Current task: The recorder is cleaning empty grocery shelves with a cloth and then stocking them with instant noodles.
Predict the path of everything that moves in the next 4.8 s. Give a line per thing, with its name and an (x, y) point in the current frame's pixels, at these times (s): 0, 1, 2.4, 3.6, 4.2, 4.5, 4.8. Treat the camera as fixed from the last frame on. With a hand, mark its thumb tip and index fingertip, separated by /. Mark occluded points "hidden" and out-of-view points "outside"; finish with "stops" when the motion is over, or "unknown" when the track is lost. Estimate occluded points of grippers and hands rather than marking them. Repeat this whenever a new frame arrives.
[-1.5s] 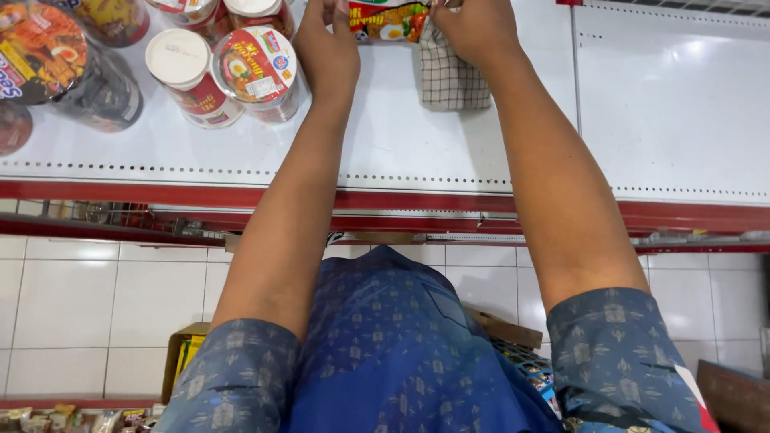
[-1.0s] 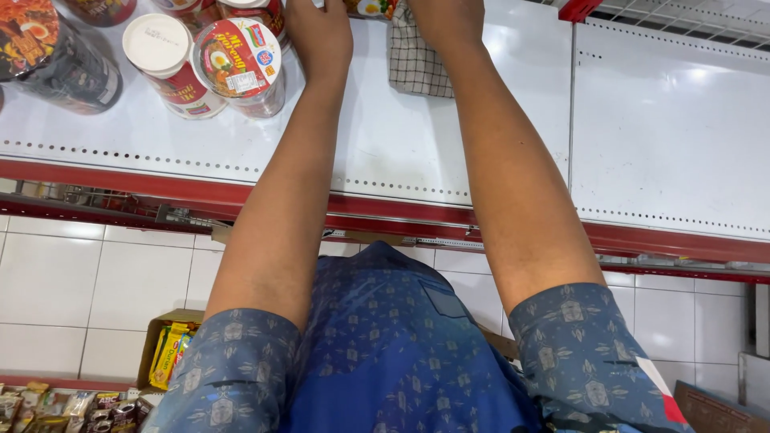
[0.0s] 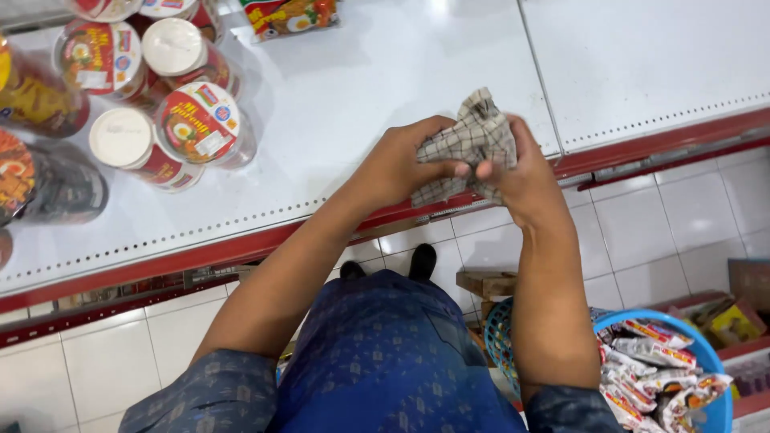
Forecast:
checkered cloth: (469, 144) (533, 213) outside (487, 253) (367, 288) (365, 248) (322, 190)
Indomie instant noodle packet: (289, 14) (324, 19) hidden outside stops
Indomie instant noodle packet: hidden hidden (671, 366) (432, 290) (323, 228) (268, 184) (239, 121)
left hand: (465, 166)/(456, 138) (377, 15)/(294, 0) (652, 384)/(652, 366) (441, 271)/(454, 261) (263, 185)/(333, 192) (227, 158)/(241, 134) (176, 115)/(188, 86)
right hand: (486, 152)/(491, 122) (551, 219)/(552, 199) outside (465, 267)/(482, 226) (351, 310)/(367, 282) (367, 242)/(356, 206) (295, 149)/(303, 134)

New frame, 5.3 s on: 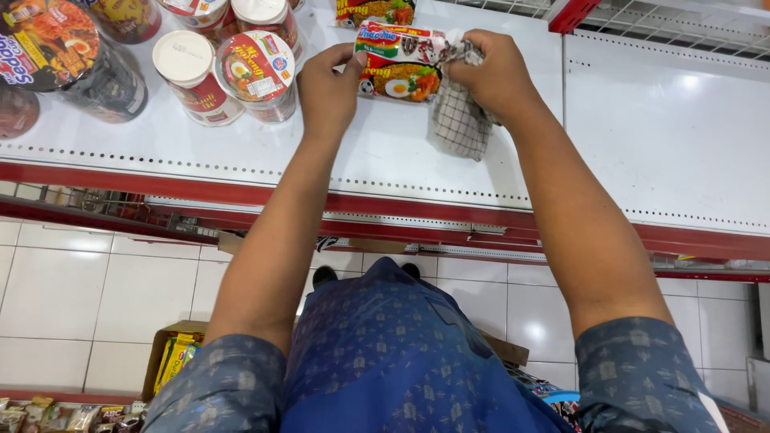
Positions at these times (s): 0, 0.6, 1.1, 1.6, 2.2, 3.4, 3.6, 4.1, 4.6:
checkered cloth: (462, 111) (423, 85) (417, 87) (459, 195) (508, 323) outside (716, 411) (652, 379) (473, 334)
Indomie instant noodle packet: (401, 63) (379, 24) (377, 26) (381, 32) (362, 21) stops
Indomie instant noodle packet: hidden hidden hidden hidden hidden (694, 425) (651, 409) (528, 315) (460, 277)
left hand: (371, 58)/(368, 53) (372, 30)/outside (377, 38)/outside (387, 48)/(330, 2) (506, 306)/(508, 292) (722, 404)/(707, 412) (699, 355)/(711, 401) (559, 277)/(566, 304) (485, 241)/(503, 264)
right hand: (446, 70)/(449, 57) (413, 23)/(419, 8) (416, 22)/(423, 13) unknown

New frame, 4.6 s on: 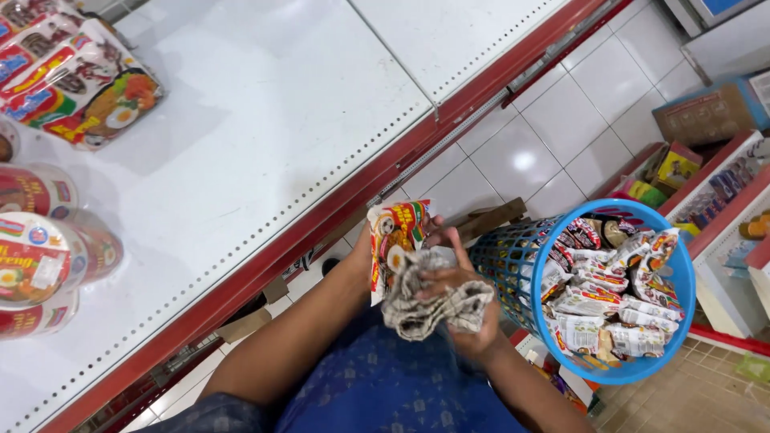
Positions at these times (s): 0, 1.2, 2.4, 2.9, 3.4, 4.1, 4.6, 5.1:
checkered cloth: (433, 296) (258, 114) (210, 86) (417, 173) (589, 264) (703, 315) (653, 220) (693, 204)
Indomie instant noodle packet: (397, 244) (154, 142) (14, 119) stops
Indomie instant noodle packet: hidden hidden hidden hidden hidden (646, 268) (611, 211) (616, 203)
left hand: (395, 197)/(423, 205) (144, 167)/(149, 152) (245, 156)/(121, 145) (399, 185)/(398, 155) (575, 242)/(561, 234) (642, 278)/(640, 260) (624, 181)/(633, 215) (626, 164)/(636, 184)
right hand: (436, 320)/(424, 295) (243, 111)/(232, 97) (180, 69)/(209, 24) (473, 193)/(419, 176) (584, 287)/(583, 268) (720, 318)/(710, 314) (641, 238)/(646, 210) (679, 219)/(666, 202)

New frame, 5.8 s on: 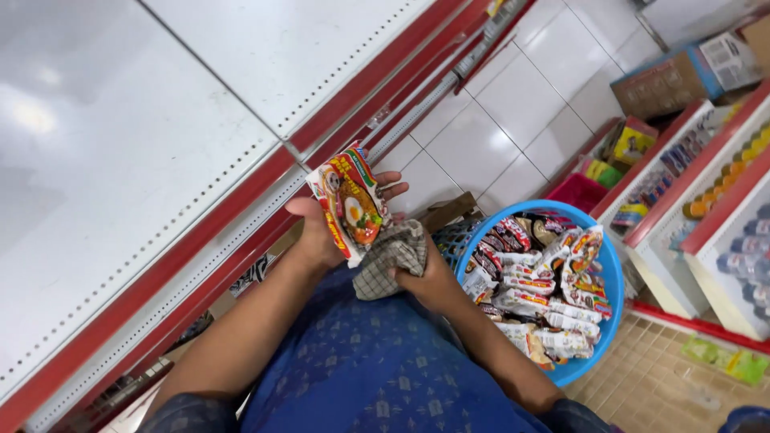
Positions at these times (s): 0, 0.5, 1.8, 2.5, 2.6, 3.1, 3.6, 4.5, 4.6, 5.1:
checkered cloth: (391, 257) (270, 271) outside outside outside (29, 306) (337, 301) (595, 299) (596, 301) (643, 281)
Indomie instant noodle packet: (350, 204) (227, 239) outside outside outside stops
left hand: (295, 200)/(376, 157) (90, 313)/(115, 216) outside outside outside (37, 361)/(42, 318) (293, 311)/(310, 281) (532, 262)/(533, 254) (541, 273)/(537, 255) (562, 255)/(553, 238)
right hand: (391, 271)/(395, 233) (251, 257)/(254, 225) outside outside outside outside/(47, 238) (353, 335)/(359, 290) (599, 304)/(603, 297) (601, 307)/(604, 300) (637, 284)/(634, 285)

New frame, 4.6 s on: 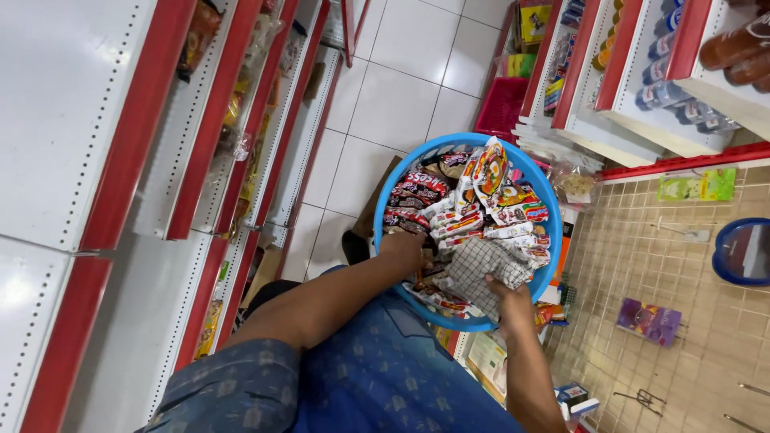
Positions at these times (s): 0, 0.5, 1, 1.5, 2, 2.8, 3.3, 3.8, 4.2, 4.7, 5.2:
checkered cloth: (484, 272) (507, 244) (285, 287) outside outside outside outside outside outside outside outside
Indomie instant noodle packet: hidden (416, 250) (304, 287) (181, 345) (101, 364) outside outside outside outside outside outside
left hand: (426, 264)/(419, 244) (413, 269)/(400, 251) (238, 296)/(280, 295) outside/(93, 416) outside outside outside outside outside outside outside/(172, 427)
right hand: (487, 278)/(492, 264) (499, 256)/(503, 248) (292, 323)/(285, 294) outside outside outside outside outside outside outside outside/(229, 398)

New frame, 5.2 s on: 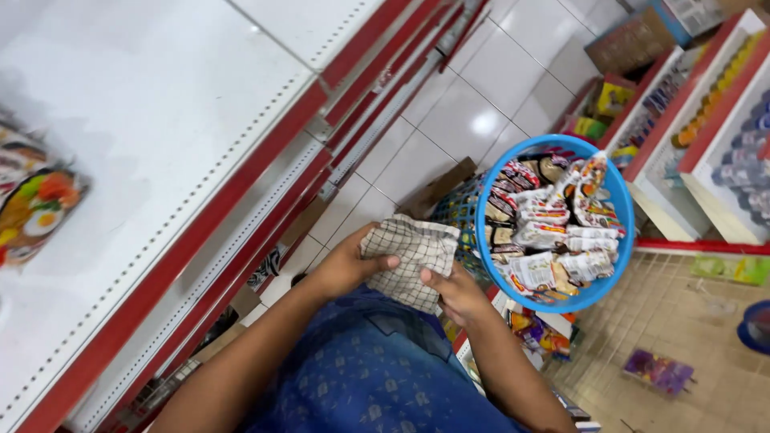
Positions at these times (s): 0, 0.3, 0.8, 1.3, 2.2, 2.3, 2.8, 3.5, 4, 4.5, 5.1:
checkered cloth: (411, 257) (532, 236) (635, 177) (637, 180) (619, 163) (647, 136) (545, 118) (464, 155) (361, 182) (279, 177) (267, 179)
Indomie instant noodle packet: hidden hidden (583, 161) (591, 160) (536, 143) (530, 141) (515, 129) (450, 105) (296, 153) (185, 178) (170, 179)
left hand: (397, 259)/(399, 235) (499, 225)/(486, 216) (581, 163)/(566, 160) (590, 173)/(572, 154) (526, 122)/(534, 125) (519, 123)/(541, 129) (502, 112)/(542, 114) (440, 109)/(423, 93) (259, 176)/(249, 161) (151, 206)/(134, 201) (142, 208)/(122, 202)
right hand: (421, 272)/(414, 253) (538, 237)/(538, 228) (635, 175)/(639, 172) (647, 179)/(635, 181) (636, 166)/(622, 156) (655, 149)/(632, 145) (542, 135)/(528, 141) (465, 128)/(466, 113) (327, 160)/(329, 141) (214, 173)/(213, 148) (200, 173)/(212, 143)

